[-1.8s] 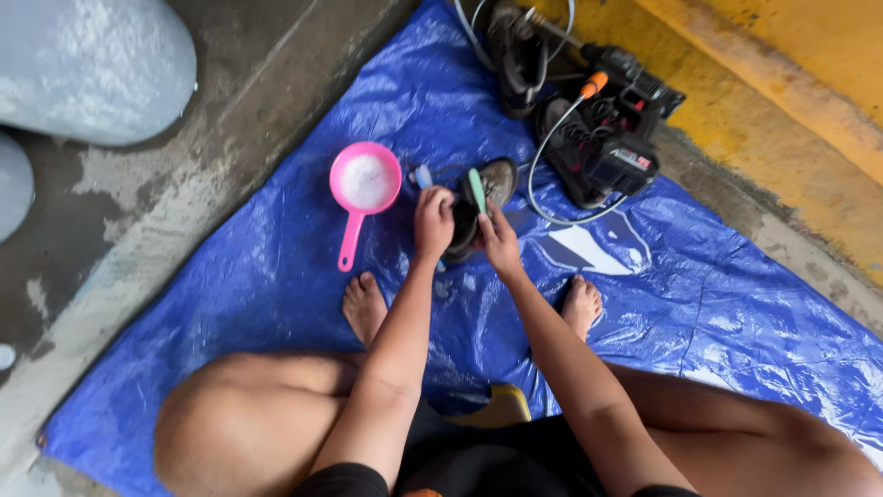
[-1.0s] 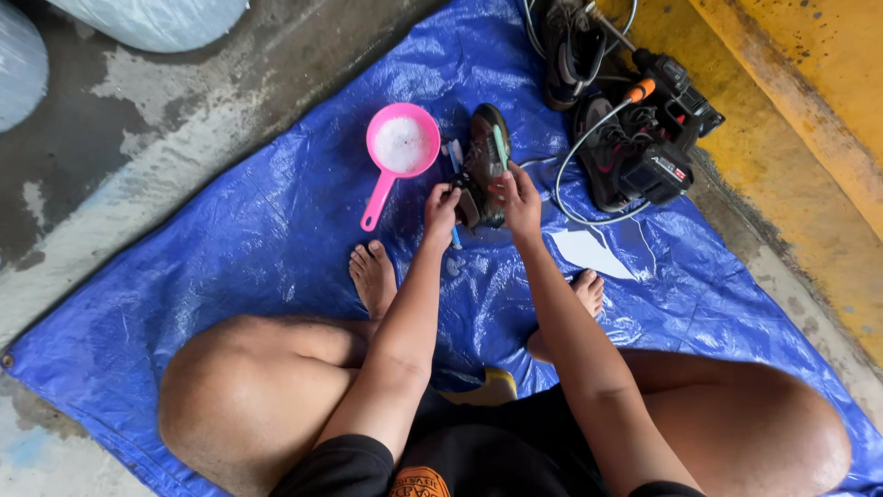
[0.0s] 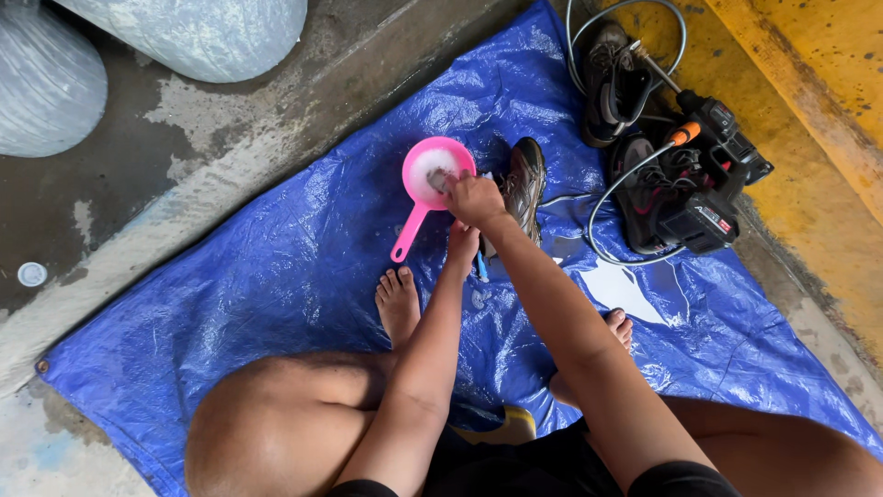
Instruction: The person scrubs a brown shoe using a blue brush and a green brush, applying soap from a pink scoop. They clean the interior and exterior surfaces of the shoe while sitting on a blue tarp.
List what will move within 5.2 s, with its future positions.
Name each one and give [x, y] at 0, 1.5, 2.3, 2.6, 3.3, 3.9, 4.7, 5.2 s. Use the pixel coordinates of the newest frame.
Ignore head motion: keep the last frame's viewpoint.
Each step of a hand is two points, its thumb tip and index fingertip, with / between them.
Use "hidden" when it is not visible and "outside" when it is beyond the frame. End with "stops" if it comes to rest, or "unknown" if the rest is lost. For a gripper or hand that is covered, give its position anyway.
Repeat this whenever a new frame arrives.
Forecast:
green scrub brush: [444, 184] [501, 227] [516, 214] [513, 241] [536, 247] [540, 252] [558, 232] [537, 232]
left hand: [496, 218]/[485, 195] [493, 219]/[489, 213] [499, 218]/[497, 214] [499, 214]/[498, 217] [509, 217]/[503, 223] [512, 225]/[498, 225] [513, 194]/[507, 203] [517, 213]/[508, 213]
right hand: [430, 194]/[442, 183] [498, 247]/[501, 227] [512, 234]/[520, 216] [509, 263]/[520, 240] [526, 265]/[544, 245] [532, 270]/[547, 250] [550, 255]/[570, 232] [531, 252]/[545, 231]

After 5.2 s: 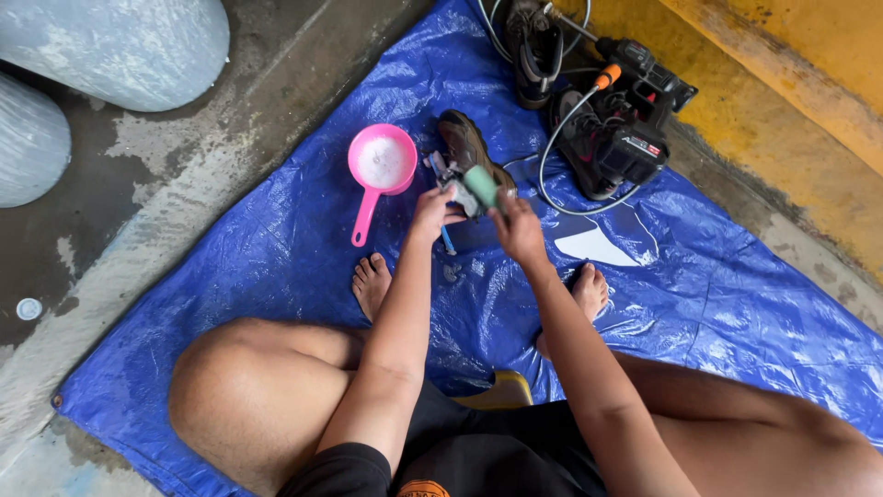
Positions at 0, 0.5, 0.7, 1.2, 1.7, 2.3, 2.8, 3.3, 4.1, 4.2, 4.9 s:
brown hiking shoe: [469, 159] [472, 178] [470, 184] [474, 190] [474, 188] [475, 189] [471, 184] [468, 186] stops
green scrub brush: [483, 188] [462, 200] [470, 180] [475, 171] [485, 154] [481, 173] [481, 188] [481, 171] [482, 205] [483, 180] [481, 143]
left hand: [466, 176]/[461, 181] [467, 207]/[457, 196] [468, 205]/[459, 194] [470, 203]/[460, 186] [470, 201]/[459, 177] [466, 199]/[458, 168] [453, 199]/[444, 168] [456, 202]/[445, 169] [469, 211]/[440, 173] stops
right hand: [481, 208]/[491, 185] [464, 220]/[465, 194] [470, 202]/[471, 178] [474, 193]/[478, 171] [487, 170]/[486, 147] [485, 187]/[480, 166] [492, 205]/[488, 184] [490, 190]/[482, 162] [492, 221]/[478, 199] [492, 196]/[482, 171] [492, 160]/[481, 135]

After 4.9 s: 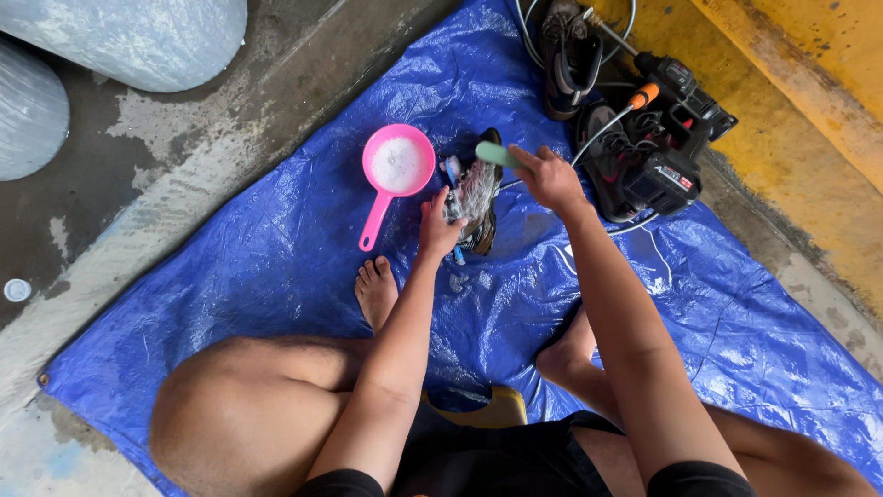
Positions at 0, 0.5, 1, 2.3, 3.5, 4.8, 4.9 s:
brown hiking shoe: [476, 193] [484, 194] [484, 194] [474, 195] [475, 196] [493, 170] [491, 167]
green scrub brush: [498, 156] [491, 136] [489, 158] [486, 133] [475, 243] [521, 205] [490, 210]
left hand: [475, 221]/[452, 181] [479, 221]/[460, 182] [479, 222]/[458, 182] [476, 223]/[447, 184] [456, 226]/[448, 232] [485, 184]/[488, 199] [483, 180]/[486, 194]
right hand: [508, 175]/[499, 147] [493, 145]/[489, 133] [491, 165]/[491, 149] [484, 152]/[495, 130] [470, 265]/[481, 250] [512, 229]/[528, 210] [487, 236]/[501, 214]

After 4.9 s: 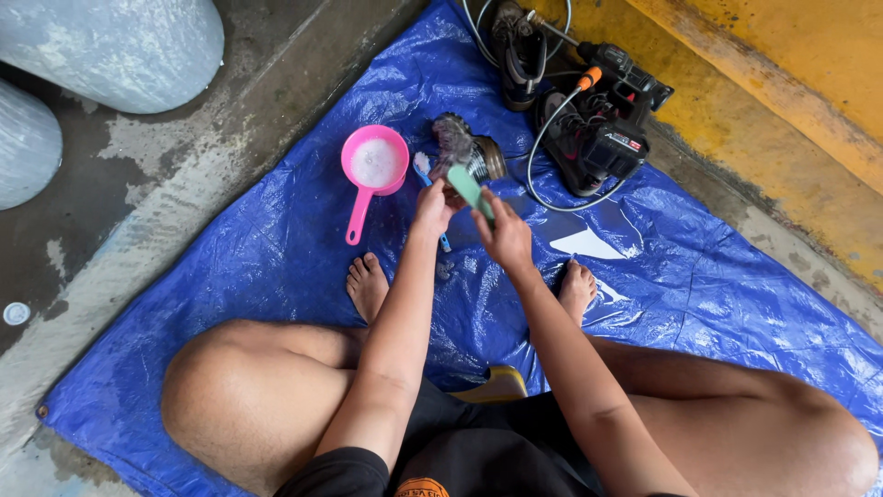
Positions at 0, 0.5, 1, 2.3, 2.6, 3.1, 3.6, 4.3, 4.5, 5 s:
brown hiking shoe: [465, 153] [457, 148] [450, 159] [469, 189] [463, 193] [461, 192] [461, 192] [461, 193] [461, 191] [480, 192]
green scrub brush: [468, 189] [480, 168] [461, 193] [463, 221] [464, 200] [469, 219] [471, 222] [491, 205] [487, 208] [471, 200]
left hand: [458, 166]/[463, 179] [445, 161]/[449, 177] [426, 160]/[429, 172] [437, 184]/[435, 188] [429, 190]/[426, 194] [448, 207]/[423, 207] [446, 207]/[424, 208] [447, 208]/[425, 207] [449, 206]/[426, 205] [463, 198]/[446, 191]
right hand: [468, 214]/[478, 193] [475, 192]/[490, 165] [459, 216]/[469, 193] [470, 237]/[467, 215] [465, 218]/[469, 196] [474, 237]/[472, 211] [474, 241]/[474, 217] [495, 221]/[500, 202] [489, 223]/[496, 204] [476, 219]/[477, 199]

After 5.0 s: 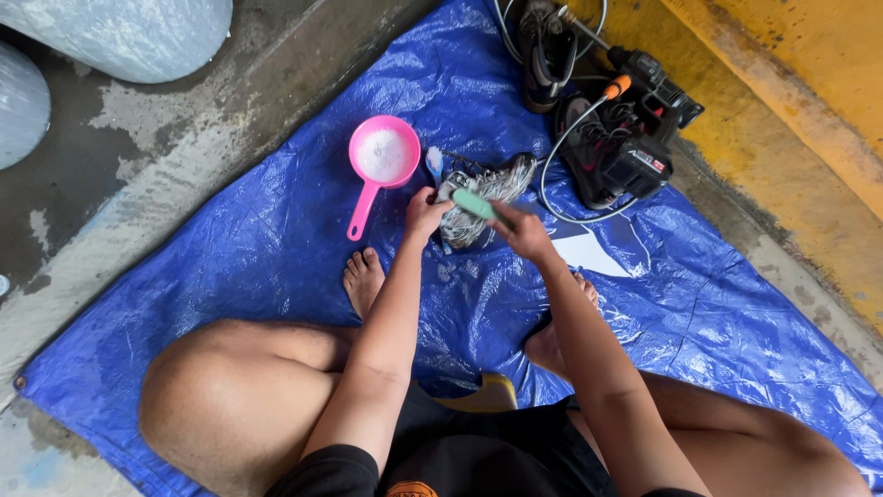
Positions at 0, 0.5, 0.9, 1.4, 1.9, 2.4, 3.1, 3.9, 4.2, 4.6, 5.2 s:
green scrub brush: [475, 204] [463, 197] [476, 186] [471, 189] [455, 195] [469, 186] [504, 195] [470, 207] [481, 192] stops
left hand: [466, 200]/[449, 190] [451, 194]/[446, 176] [453, 198]/[446, 175] [456, 192]/[456, 177] [457, 193]/[456, 178] [457, 190]/[455, 176] [470, 183]/[455, 176] [470, 180]/[464, 176] stops
right hand: [478, 225]/[481, 203] [458, 216]/[465, 197] [476, 205]/[480, 180] [470, 208]/[476, 185] [453, 214]/[455, 188] [468, 205]/[471, 183] [505, 211]/[509, 199] [455, 224]/[474, 213] [456, 206]/[474, 201] [467, 198]/[484, 193] [458, 207]/[477, 196]

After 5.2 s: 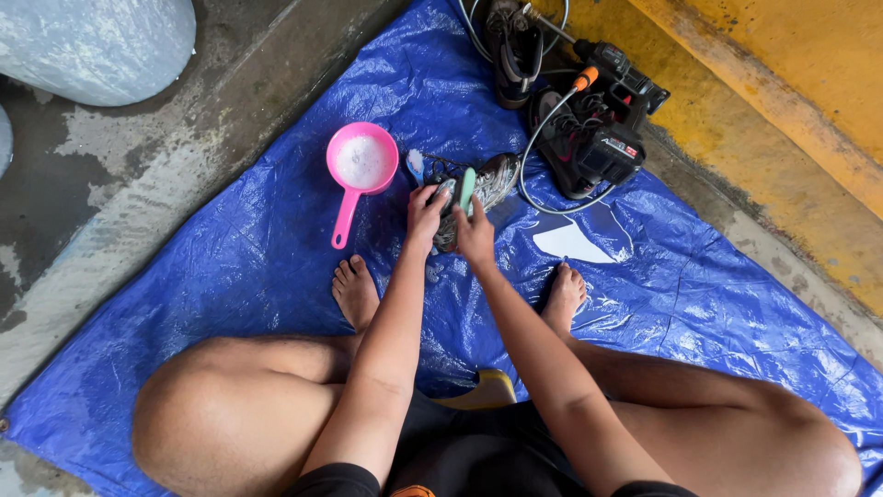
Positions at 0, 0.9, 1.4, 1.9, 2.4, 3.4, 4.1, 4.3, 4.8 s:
green scrub brush: [466, 191] [454, 211] [452, 203] [453, 205] [457, 198] [465, 188] [451, 191] [456, 189] [460, 192]
right hand: [444, 209]/[461, 196] [435, 234]/[456, 210] [439, 230]/[457, 207] [437, 241]/[450, 194] [444, 234]/[456, 187] [458, 226]/[461, 182] [451, 232]/[446, 190] stops

